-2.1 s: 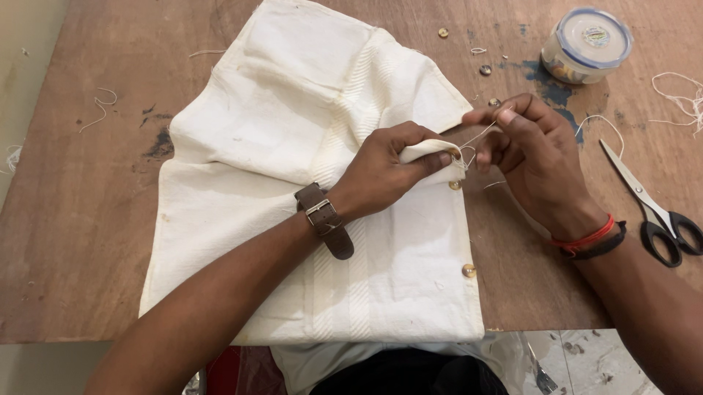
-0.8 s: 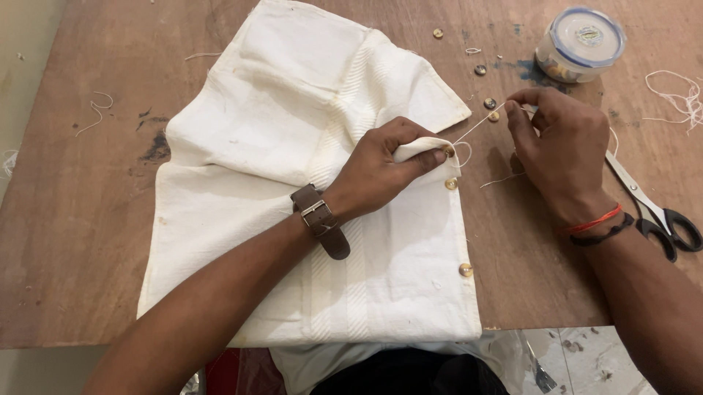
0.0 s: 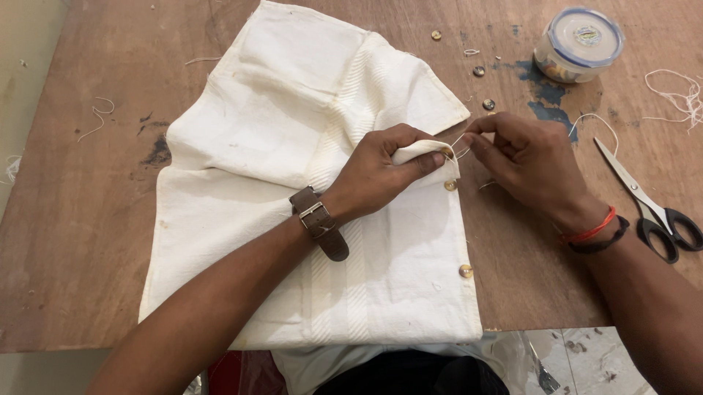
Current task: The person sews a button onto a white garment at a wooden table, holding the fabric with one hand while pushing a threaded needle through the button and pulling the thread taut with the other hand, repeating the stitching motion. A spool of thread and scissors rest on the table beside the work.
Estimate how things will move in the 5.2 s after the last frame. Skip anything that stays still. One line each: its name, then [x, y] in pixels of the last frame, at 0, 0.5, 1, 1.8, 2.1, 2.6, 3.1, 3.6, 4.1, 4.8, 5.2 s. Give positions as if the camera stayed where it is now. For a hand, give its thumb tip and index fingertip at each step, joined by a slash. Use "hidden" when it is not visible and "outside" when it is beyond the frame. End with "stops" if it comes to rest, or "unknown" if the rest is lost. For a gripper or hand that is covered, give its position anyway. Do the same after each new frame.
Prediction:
needle with white thread: [464, 135] [487, 120] [492, 121] [458, 136] [452, 143] stops
right hand: [471, 142]/[472, 133] [493, 124]/[504, 119] [505, 130]/[497, 114] [466, 147]/[462, 139] [461, 151]/[457, 142] [459, 152]/[456, 144] [457, 154]/[454, 147] [459, 151]/[456, 144] stops

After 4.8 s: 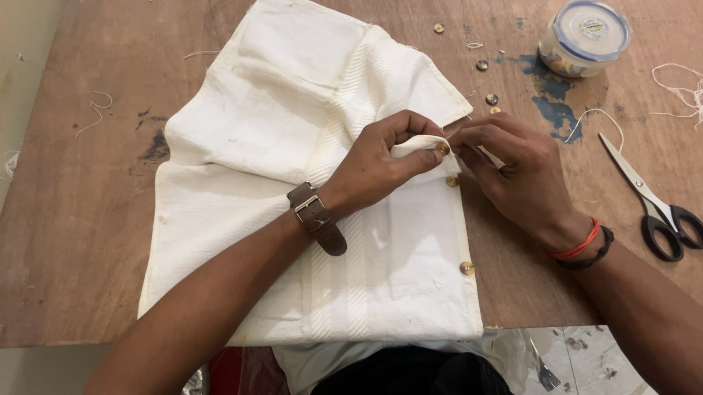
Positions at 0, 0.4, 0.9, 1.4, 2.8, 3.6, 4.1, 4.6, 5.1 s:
left hand: [442, 155]/[441, 137] [442, 155]/[443, 142] [439, 151]/[444, 132] [438, 154]/[444, 137] [442, 154]/[447, 150] [441, 156]/[449, 148] [444, 156]/[449, 151] [442, 154]/[445, 151] [440, 154]/[442, 154]
right hand: [458, 149]/[453, 139] [460, 148]/[457, 138] [469, 141]/[465, 131] [452, 156]/[449, 141] [468, 147]/[460, 142] [468, 147]/[461, 139] [466, 152]/[459, 142] [458, 154]/[447, 137] [452, 158]/[457, 138]

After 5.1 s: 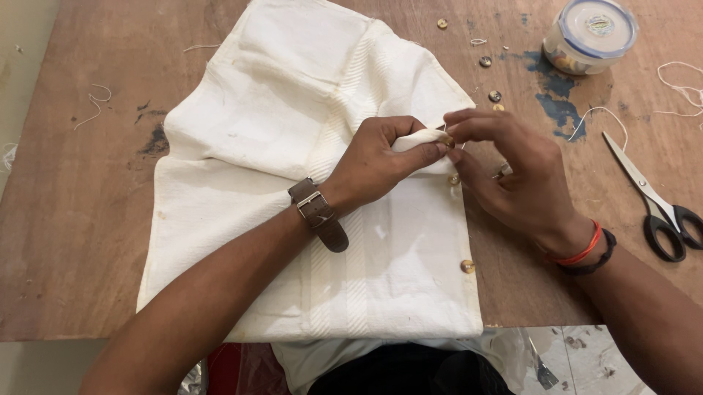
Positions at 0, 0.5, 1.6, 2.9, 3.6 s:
needle with white thread: [449, 134] [454, 148] [540, 77] [477, 138] [480, 121]
right hand: [454, 156]/[459, 135] [469, 157]/[469, 153] [552, 81]/[565, 80] [489, 137]/[500, 130] [488, 122]/[511, 105]

